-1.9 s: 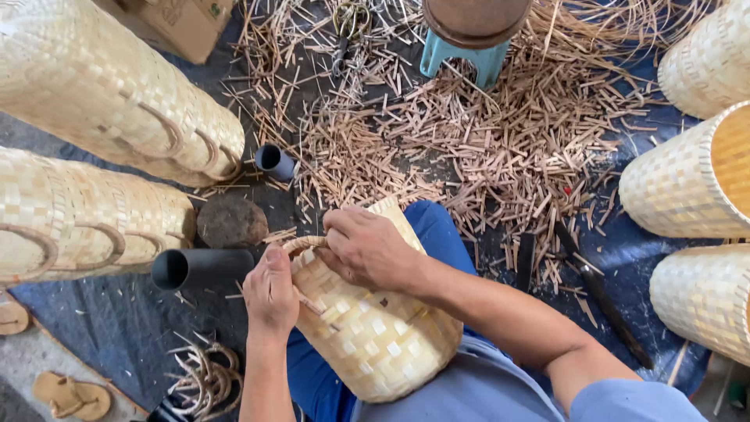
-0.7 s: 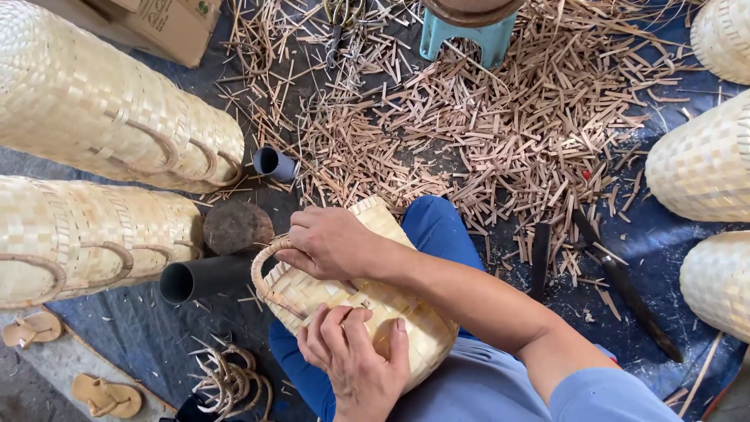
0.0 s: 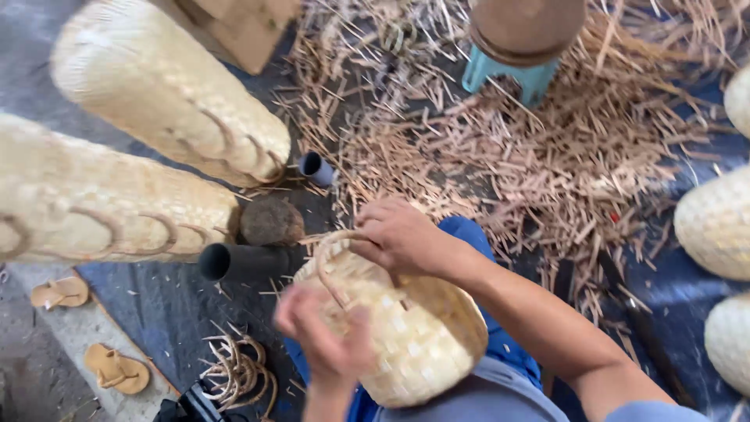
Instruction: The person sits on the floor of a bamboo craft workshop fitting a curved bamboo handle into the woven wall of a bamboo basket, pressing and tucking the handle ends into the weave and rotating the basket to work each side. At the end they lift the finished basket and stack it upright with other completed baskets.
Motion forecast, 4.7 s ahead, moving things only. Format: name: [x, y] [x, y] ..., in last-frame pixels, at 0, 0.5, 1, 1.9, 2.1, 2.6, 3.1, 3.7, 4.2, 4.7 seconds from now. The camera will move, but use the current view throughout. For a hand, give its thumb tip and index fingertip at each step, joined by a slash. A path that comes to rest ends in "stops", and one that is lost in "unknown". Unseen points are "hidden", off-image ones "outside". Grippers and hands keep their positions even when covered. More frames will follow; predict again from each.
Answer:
woven bamboo basket: [396, 319] [393, 328] [385, 332] [436, 294] [426, 296] [423, 298] [420, 294] [423, 294] [422, 297] [418, 298]
curved bamboo handle: [332, 240] [349, 269] [348, 288] [358, 328] [357, 318] [360, 321] [363, 344] [339, 312] [335, 307] [333, 309]
left hand: [362, 306]/[325, 291] [322, 253]/[330, 257] [318, 259]/[323, 262] [349, 328]/[364, 303] [346, 323]/[361, 307] [365, 319]/[370, 305] [305, 349]/[360, 312] [377, 349]/[368, 340] [395, 339]/[362, 335] [388, 341]/[364, 334]
right hand: [353, 254]/[357, 242] [329, 275]/[333, 264] [330, 297]/[333, 286] [429, 246]/[399, 218] [415, 249]/[389, 221] [401, 253]/[382, 229] [406, 248]/[385, 231] [397, 230]/[384, 222] [398, 233]/[390, 226] [396, 237]/[390, 229]

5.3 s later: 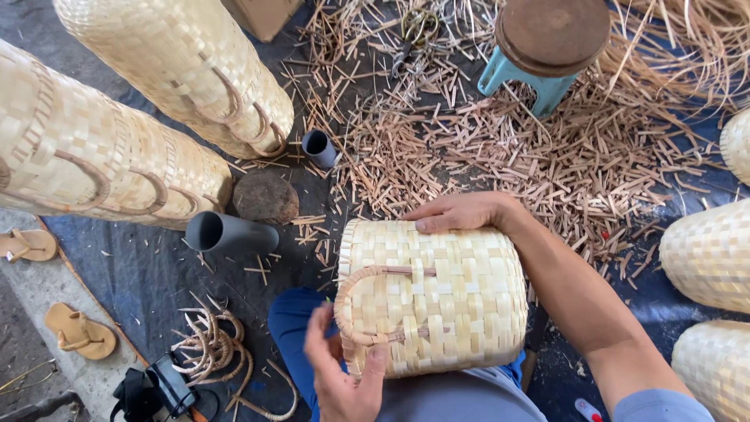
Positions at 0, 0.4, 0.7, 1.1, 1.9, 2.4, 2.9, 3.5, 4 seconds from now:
woven bamboo basket: [431, 298] [380, 332] [386, 337] [392, 334] [389, 320] [394, 318] stops
curved bamboo handle: [343, 302] [355, 239] [362, 260] [363, 240] [372, 216] [371, 220] [370, 232] [373, 235] [366, 260]
left hand: [379, 345]/[324, 311] [337, 299]/[330, 247] [363, 315]/[331, 261] [357, 294]/[329, 262] [362, 286]/[324, 254] [365, 289]/[330, 250] [379, 310]/[330, 246] stops
right hand: [417, 231]/[403, 222] [361, 263]/[328, 205] [357, 288]/[337, 262] [355, 249]/[347, 242] [369, 215]/[357, 221] [366, 228]/[355, 228] [361, 246]/[361, 244] [365, 247]/[365, 244] [355, 257]/[346, 244]

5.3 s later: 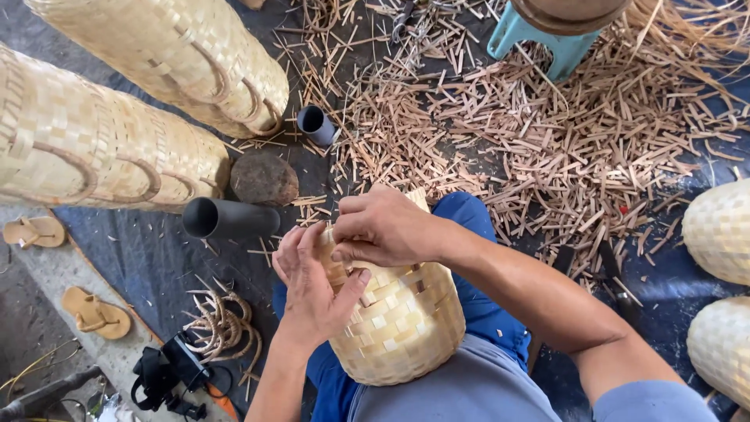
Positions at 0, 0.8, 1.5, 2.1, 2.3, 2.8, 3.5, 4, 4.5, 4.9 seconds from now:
woven bamboo basket: [393, 295] [387, 283] [386, 279] [369, 296] [367, 304] [364, 304] [376, 297] [375, 305] [380, 295] [381, 299]
curved bamboo handle: [352, 256] [369, 255] [376, 266] [333, 238] [325, 249] [331, 226] [338, 261] [342, 237] [345, 222] [352, 230]
left hand: [365, 275]/[319, 226] [415, 342]/[383, 317] [427, 340]/[386, 315] [316, 301]/[303, 238] [319, 299]/[296, 245] [318, 276]/[288, 243] [340, 283]/[312, 234] [327, 274]/[313, 238] [337, 238]/[337, 211] [341, 238]/[344, 216]
right hand: [335, 255]/[343, 239] [355, 247]/[359, 236] [359, 268]/[376, 255] [396, 198]/[386, 181] [358, 258]/[331, 207] [352, 234]/[338, 207] [332, 261]/[324, 253] [374, 204]/[377, 206] [358, 232]/[375, 226] [365, 241]/[388, 240]

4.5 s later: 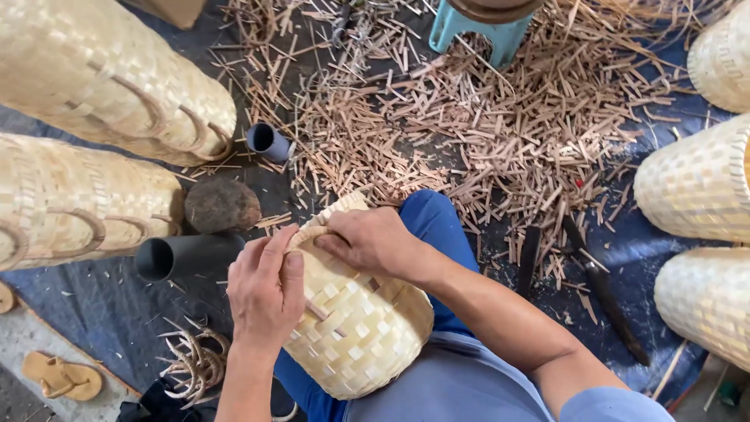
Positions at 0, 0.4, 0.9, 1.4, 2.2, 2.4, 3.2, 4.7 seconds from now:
woven bamboo basket: [352, 302] [352, 307] [374, 308] [385, 305] [382, 306] [383, 308] [389, 286] [399, 292]
curved bamboo handle: [305, 236] [312, 243] [298, 234] [314, 244] [340, 259] [338, 250] [311, 315] [334, 321]
left hand: [297, 254]/[292, 227] [300, 253]/[300, 231] [301, 255]/[293, 222] [352, 290]/[297, 227] [340, 283]/[316, 231] [340, 285]/[316, 231] [380, 363]/[359, 333] [355, 307]/[351, 302]
right hand: [320, 243]/[337, 234] [329, 251]/[352, 246] [299, 245]/[307, 221] [306, 272]/[313, 237] [329, 271]/[355, 243] [340, 268]/[359, 243] [413, 230]/[389, 197] [440, 262]/[412, 209]

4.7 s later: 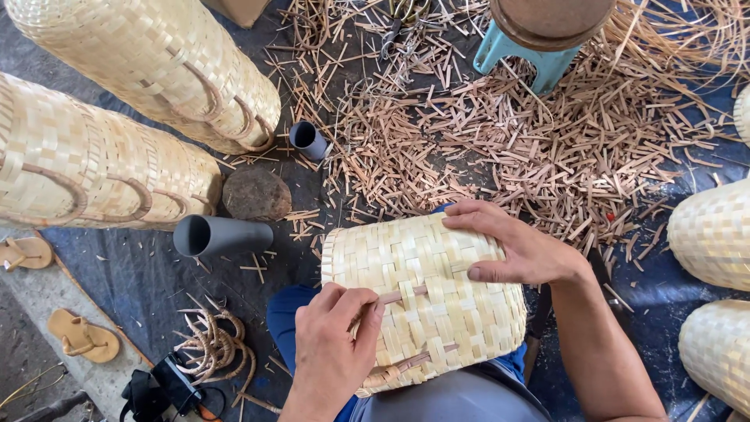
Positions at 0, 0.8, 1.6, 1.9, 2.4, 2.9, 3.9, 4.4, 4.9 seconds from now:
woven bamboo basket: [424, 300] [422, 293] [410, 292] [408, 292] [410, 294] [411, 296] [406, 301] [400, 304] [401, 309]
curved bamboo handle: [357, 319] [349, 337] [330, 312] [326, 317] [328, 316] [327, 330] [331, 336] [344, 330] [348, 331]
left hand: [380, 308]/[376, 302] [357, 371]/[352, 320] [393, 352]/[368, 340] [391, 357]/[364, 347] [392, 357]/[366, 343] [377, 364]/[338, 322] [347, 326]/[339, 311] [354, 332]/[347, 321] [360, 331]/[354, 330]
right hand: [470, 277]/[446, 220] [474, 269]/[450, 221] [450, 249]/[430, 209] [450, 252]/[428, 211] [453, 250]/[431, 209] [457, 260]/[433, 214] [451, 272]/[430, 234] [444, 263]/[422, 236] [444, 271]/[419, 242]

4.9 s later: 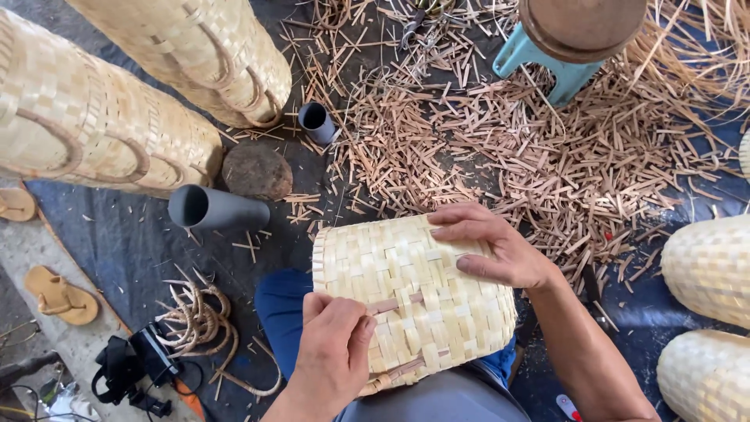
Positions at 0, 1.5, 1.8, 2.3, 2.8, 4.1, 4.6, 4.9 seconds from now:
woven bamboo basket: [414, 302] [398, 283] [401, 289] [406, 287] [404, 283] [407, 282] [363, 287] [347, 326]
curved bamboo handle: [357, 319] [320, 303] [322, 306] [326, 310] [322, 299] [325, 284] [289, 251] [337, 229]
left hand: [370, 321]/[364, 319] [346, 340]/[328, 289] [358, 348]/[318, 292] [330, 353]/[307, 297] [344, 338]/[308, 288] [346, 323]/[314, 278] [293, 287]/[279, 232] [335, 267]/[335, 200]
right hand: [462, 269]/[437, 237] [450, 235]/[427, 213] [445, 238]/[425, 215] [453, 237]/[432, 213] [450, 228]/[428, 208] [453, 219]/[432, 202] [436, 240]/[422, 234] [354, 260]/[330, 210]

